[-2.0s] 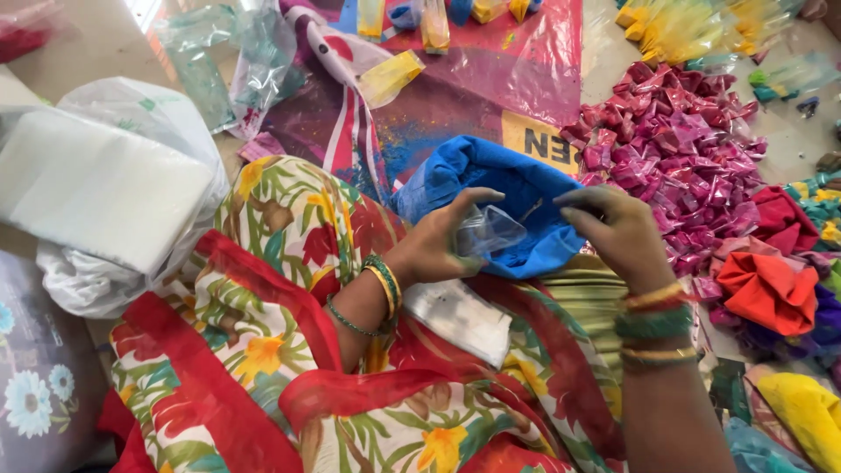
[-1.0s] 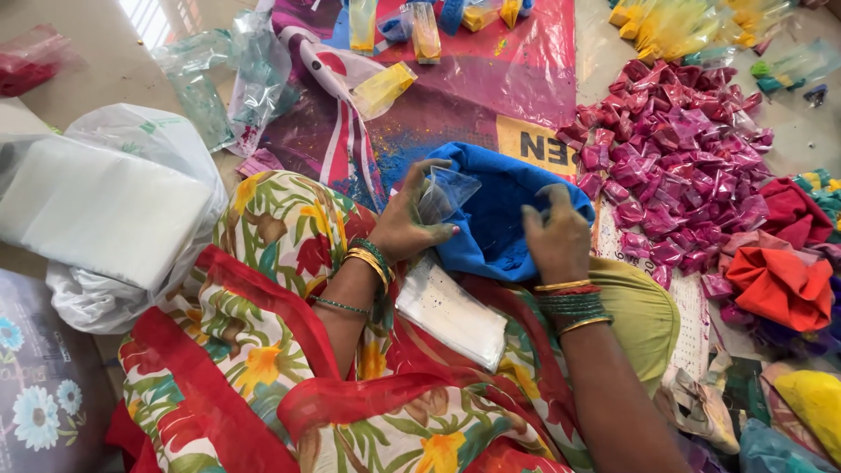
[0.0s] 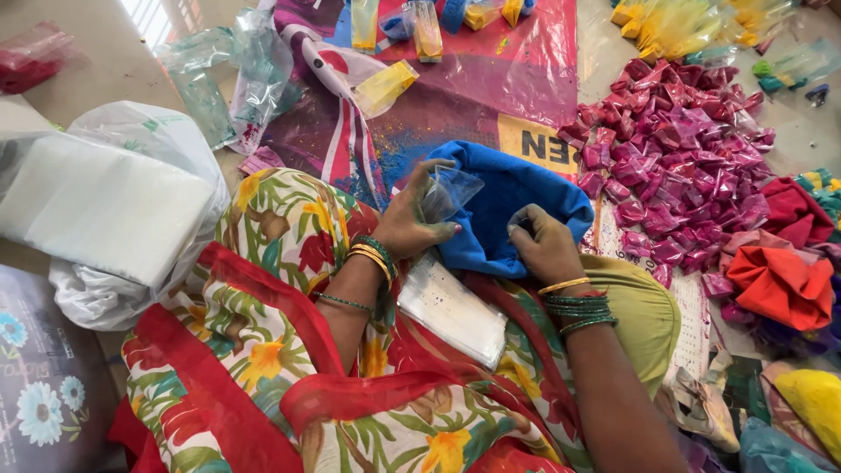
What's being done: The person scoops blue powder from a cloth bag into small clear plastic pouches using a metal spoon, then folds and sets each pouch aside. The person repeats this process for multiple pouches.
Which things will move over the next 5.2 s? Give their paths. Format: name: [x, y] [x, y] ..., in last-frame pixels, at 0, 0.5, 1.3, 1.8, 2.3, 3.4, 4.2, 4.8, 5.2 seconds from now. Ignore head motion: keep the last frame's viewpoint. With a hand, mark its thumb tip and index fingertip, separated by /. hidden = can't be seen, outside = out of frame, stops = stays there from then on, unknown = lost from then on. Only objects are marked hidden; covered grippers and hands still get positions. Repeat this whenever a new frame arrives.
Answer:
clear plastic pouch with blue powder: [448, 193] [448, 193] [453, 206] [454, 211] [458, 208] [448, 196] [459, 204] [457, 201] [453, 199]
metal spoon: [518, 234] [514, 221] [523, 215] [509, 200] [536, 200] [511, 215] [494, 197] [501, 224] [501, 212]
right hand: [512, 227]/[516, 226] [536, 217]/[530, 210] [566, 220]/[559, 206] [563, 205]/[555, 192] [575, 206]/[574, 196] [535, 221]/[531, 210] [551, 201]/[545, 192] [517, 220]/[512, 216] [542, 217]/[538, 209]

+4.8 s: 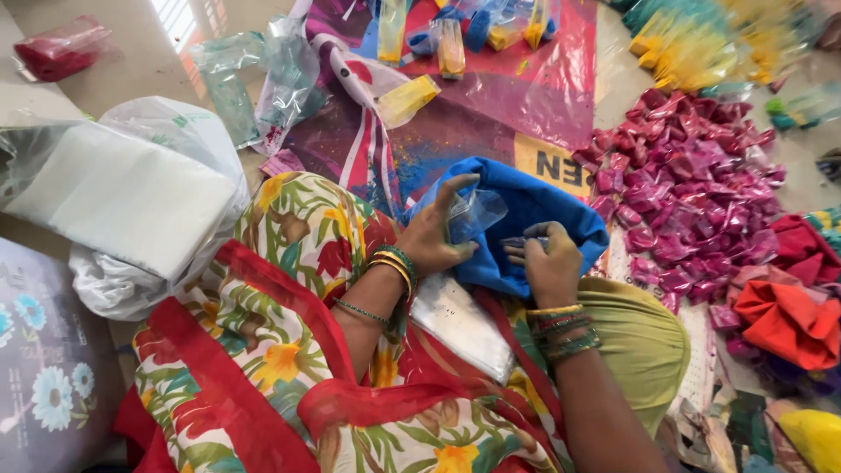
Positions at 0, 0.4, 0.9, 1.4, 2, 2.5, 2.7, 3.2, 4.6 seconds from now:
metal spoon: [523, 240] [521, 229] [564, 215] [557, 220] [528, 233] [568, 219] [537, 220] [542, 236] [521, 227]
right hand: [531, 238]/[526, 234] [555, 236]/[552, 228] [616, 232]/[614, 220] [592, 226]/[584, 220] [559, 240]/[553, 231] [617, 239]/[613, 225] [582, 233]/[575, 218] [570, 237]/[564, 228] [546, 235]/[538, 226]

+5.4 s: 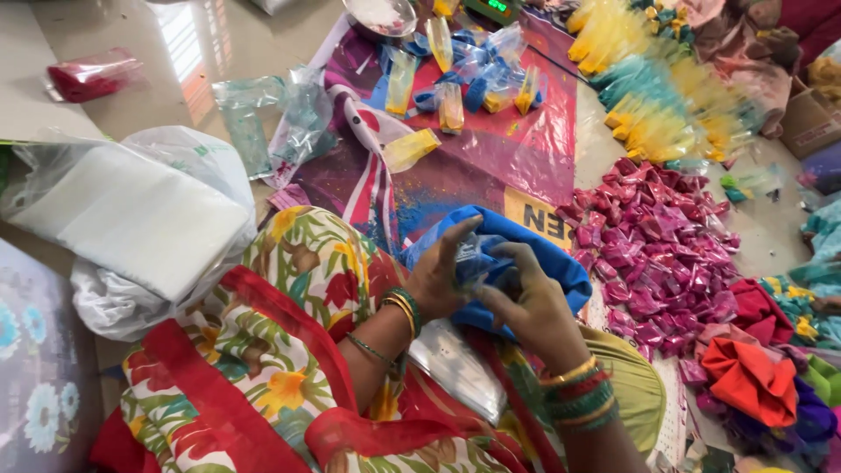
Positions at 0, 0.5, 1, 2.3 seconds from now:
clear plastic pouch with blue powder: [476, 260] [492, 238] [490, 240] [496, 249]
left hand: [485, 287]/[473, 219] [467, 253]/[469, 244] [465, 251]/[469, 221] [474, 287]/[486, 257]
right hand: [482, 292]/[492, 261] [525, 242]/[523, 226] [527, 247]/[524, 234] [541, 249]/[538, 233]

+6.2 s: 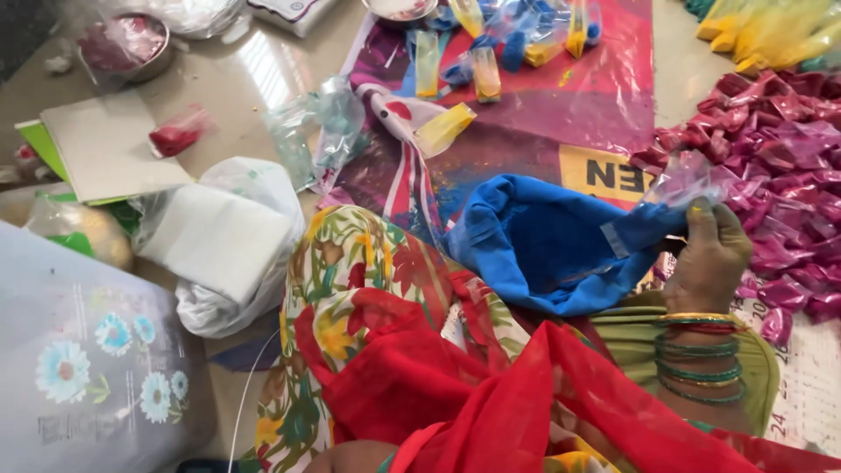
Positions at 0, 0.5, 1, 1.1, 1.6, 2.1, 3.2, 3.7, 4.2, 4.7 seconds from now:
clear plastic pouch with blue powder: [657, 210] [673, 207] [625, 209] [603, 213] [553, 224] [554, 214] [596, 215] [553, 204] [524, 186] [519, 180]
metal spoon: hidden hidden hidden hidden hidden [581, 274] [581, 274] [581, 274] [581, 274] [606, 262]
right hand: [710, 200]/[696, 203] [712, 194]/[703, 192] [668, 196]/[657, 192] [646, 205]/[630, 201] [573, 238]/[600, 190] [569, 231]/[580, 190] [653, 200]/[631, 196] [604, 188]/[582, 186] [621, 252]/[646, 261] [602, 261]/[609, 258]

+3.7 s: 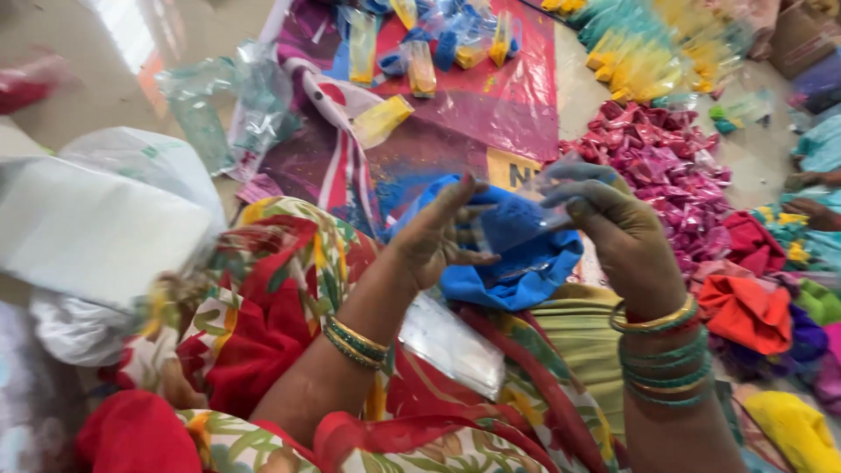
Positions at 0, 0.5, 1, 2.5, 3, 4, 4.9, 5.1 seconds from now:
clear plastic pouch with blue powder: [519, 218] [473, 197] [467, 190] [459, 199] [487, 225] [457, 21] hidden hidden
metal spoon: [516, 281] [516, 281] [535, 270] [575, 181] [557, 212] [532, 253] stops
empty clear plastic pouch: hidden hidden hidden hidden hidden hidden [466, 332] [481, 313]
left hand: [468, 190]/[476, 181] [432, 194]/[455, 188] [433, 193]/[439, 178] [428, 194]/[442, 195] [456, 225]/[460, 207] [415, 169]/[411, 162] [464, 222]/[465, 218] [481, 261]/[486, 260]
right hand: [568, 207]/[547, 204] [539, 260]/[555, 268] [524, 268]/[530, 266] [599, 212]/[600, 211] [504, 257]/[533, 208] [472, 35]/[476, 35] [495, 345]/[497, 310] [513, 341]/[509, 312]

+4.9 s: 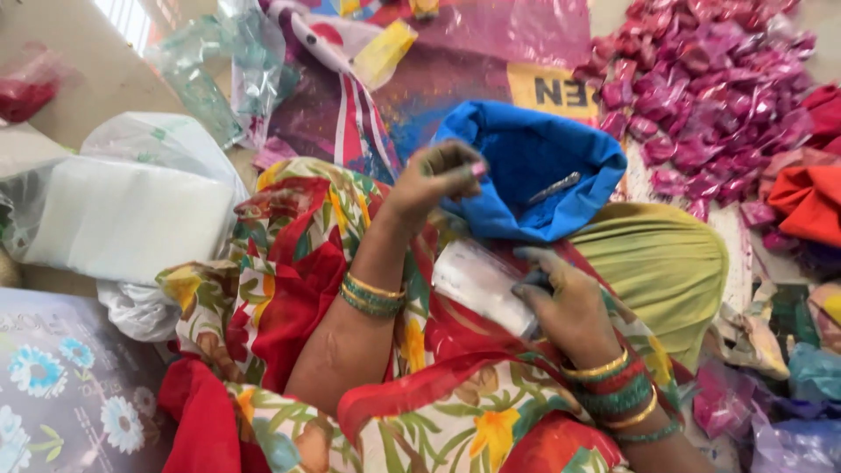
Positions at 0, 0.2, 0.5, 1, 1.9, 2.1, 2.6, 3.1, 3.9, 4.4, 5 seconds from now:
metal spoon: [553, 188] [553, 188] [553, 188] [553, 188] [553, 188] [553, 188] [553, 188] [553, 188] [539, 175] [537, 171] [549, 154]
empty clear plastic pouch: [489, 279] [504, 257] [534, 248] [523, 216] [512, 233] [535, 221] [537, 228] [498, 184] [445, 144] [462, 148] [464, 149]
left hand: [474, 161]/[475, 156] [497, 204]/[503, 200] [498, 200]/[503, 211] [512, 194]/[494, 195] [527, 212]/[506, 204] [539, 221]/[516, 208] [537, 259]/[558, 174] [504, 225]/[499, 150] [476, 179]/[437, 111] [479, 178]/[453, 113] [475, 179]/[456, 113]
right hand: [521, 289]/[521, 252] [540, 283]/[533, 253] [555, 266]/[540, 253] [538, 229]/[519, 197] [535, 271]/[544, 238] [532, 253]/[537, 237] [553, 261]/[542, 248] [577, 181]/[581, 166] [547, 171]/[543, 165] [564, 169]/[556, 166] [589, 163]/[580, 157]

